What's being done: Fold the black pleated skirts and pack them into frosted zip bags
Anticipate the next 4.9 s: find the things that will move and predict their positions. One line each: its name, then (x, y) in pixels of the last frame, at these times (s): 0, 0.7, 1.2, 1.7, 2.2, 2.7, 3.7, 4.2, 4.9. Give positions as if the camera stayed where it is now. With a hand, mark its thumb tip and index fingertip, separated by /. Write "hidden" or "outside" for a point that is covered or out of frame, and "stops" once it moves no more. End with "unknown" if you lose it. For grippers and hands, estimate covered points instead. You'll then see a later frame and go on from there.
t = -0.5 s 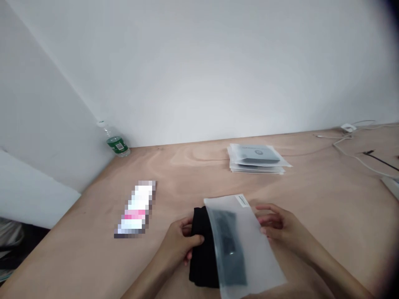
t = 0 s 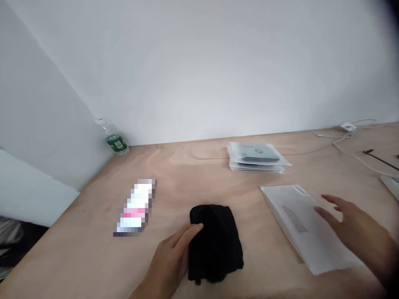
black pleated skirt: (215, 243) (210, 237) (231, 238) (219, 242) (226, 234) (225, 233) (225, 228) (219, 251) (225, 264)
left hand: (186, 241)/(202, 227) (196, 252)/(192, 235) (203, 271)/(216, 254) (169, 257)/(166, 237) (189, 198)/(194, 194) (206, 203)/(207, 191) (168, 266)/(169, 265) unknown
right hand: (311, 210)/(313, 197) (211, 272)/(202, 226) (277, 237)/(273, 211) (279, 230)/(277, 203) (268, 207)/(267, 184) (247, 209)/(244, 193) (299, 259)/(286, 258) (274, 274)/(258, 248) (247, 272)/(243, 232)

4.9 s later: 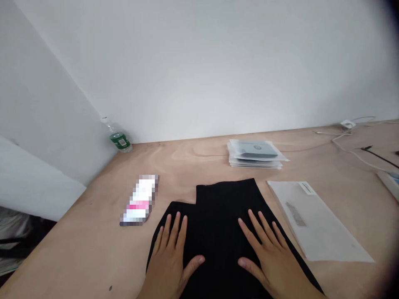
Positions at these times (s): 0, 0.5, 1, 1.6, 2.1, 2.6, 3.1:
frosted zip bag: (256, 149) (256, 149) (256, 149) (256, 149) (255, 149) (232, 248) (227, 249)
left hand: (196, 252)/(188, 217) (214, 205)/(212, 187) (209, 198)/(203, 182) (227, 218)/(222, 193) (225, 228)/(225, 201) (211, 195)/(211, 209) (202, 196)/(200, 213)
right hand: (244, 257)/(240, 221) (221, 207)/(219, 188) (237, 190)/(245, 175) (247, 172)/(247, 167) (261, 159)/(261, 160) (243, 219)/(251, 222) (233, 209)/(241, 223)

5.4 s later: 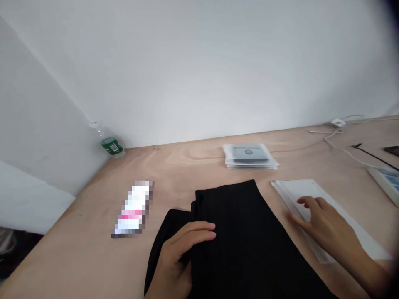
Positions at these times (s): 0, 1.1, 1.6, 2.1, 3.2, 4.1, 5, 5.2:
frosted zip bag: (321, 216) (329, 218) stops
black pleated skirt: (221, 249) (241, 250) (244, 259) (228, 266) (231, 232) (235, 257) stops
left hand: (201, 248)/(218, 237) (207, 240)/(199, 227) (225, 277)/(225, 248) unknown
right hand: (287, 210)/(296, 205) (266, 228)/(252, 215) (278, 229)/(266, 219) (285, 221)/(279, 202) (263, 191)/(263, 183) (284, 246)/(268, 237) (248, 167)/(243, 168) (250, 162)/(247, 163)

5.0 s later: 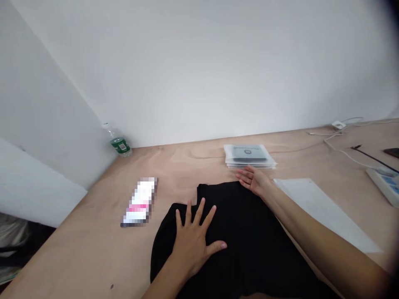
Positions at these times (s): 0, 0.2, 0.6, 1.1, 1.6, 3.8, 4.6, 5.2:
frosted zip bag: (249, 154) (249, 154) (230, 174) (234, 256) (215, 236) (326, 218) (328, 213) (328, 213)
black pleated skirt: hidden hidden hidden hidden hidden (217, 221) (235, 233) (235, 237)
left hand: (224, 241)/(215, 206) (224, 242)/(215, 207) (200, 214)/(198, 192) (211, 200)/(212, 214) (188, 190)/(187, 202) (198, 229)/(208, 220) (245, 254)/(227, 210) (219, 261)/(226, 236)
right hand: (246, 165)/(241, 166) (248, 160)/(245, 161) (250, 174)/(248, 173) (237, 220)/(239, 224) (241, 211)/(254, 224) (332, 188)/(329, 189) (250, 228)/(241, 212) (264, 218)/(260, 198)

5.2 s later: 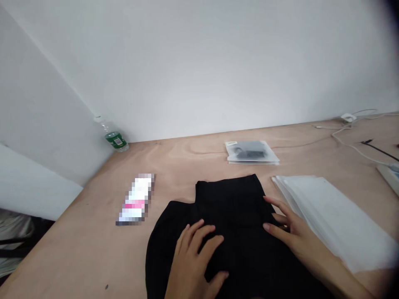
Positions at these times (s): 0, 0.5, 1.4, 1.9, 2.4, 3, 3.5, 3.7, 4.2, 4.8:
black pleated skirt: (234, 241) (224, 244) (228, 221) (230, 224) (227, 252) stops
left hand: (216, 266)/(224, 241) (169, 247)/(160, 231) (200, 184)/(197, 179) (185, 222)/(185, 216) unknown
right hand: (266, 221)/(262, 198) (279, 218)/(274, 191) (261, 186)/(260, 175) (283, 226)/(280, 217) (305, 245)/(296, 254) (248, 268)/(239, 222) (225, 196)/(232, 180) (231, 191)/(243, 177) (238, 173)/(240, 162) (241, 152)/(238, 153)

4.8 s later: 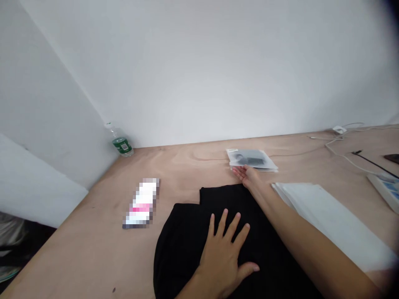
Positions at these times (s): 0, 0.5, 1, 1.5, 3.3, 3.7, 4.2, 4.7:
frosted zip bag: (251, 159) (243, 244) (251, 255) (211, 239) (323, 217) stops
black pleated skirt: (251, 159) (240, 250) (247, 262) (208, 244) (227, 253) (226, 240) (241, 248) (233, 251)
left hand: (261, 272)/(252, 226) (210, 197)/(211, 193) (228, 208)/(220, 223) (182, 200)/(183, 208) (206, 247)/(215, 228) (225, 246)/(201, 213) (221, 265)/(227, 240) unknown
right hand: (242, 159)/(240, 160) (265, 219)/(258, 221) (230, 200)/(236, 212) (250, 215)/(255, 226) (306, 196)/(303, 189) (226, 264)/(223, 219) (270, 229)/(271, 203) (286, 222)/(278, 208)

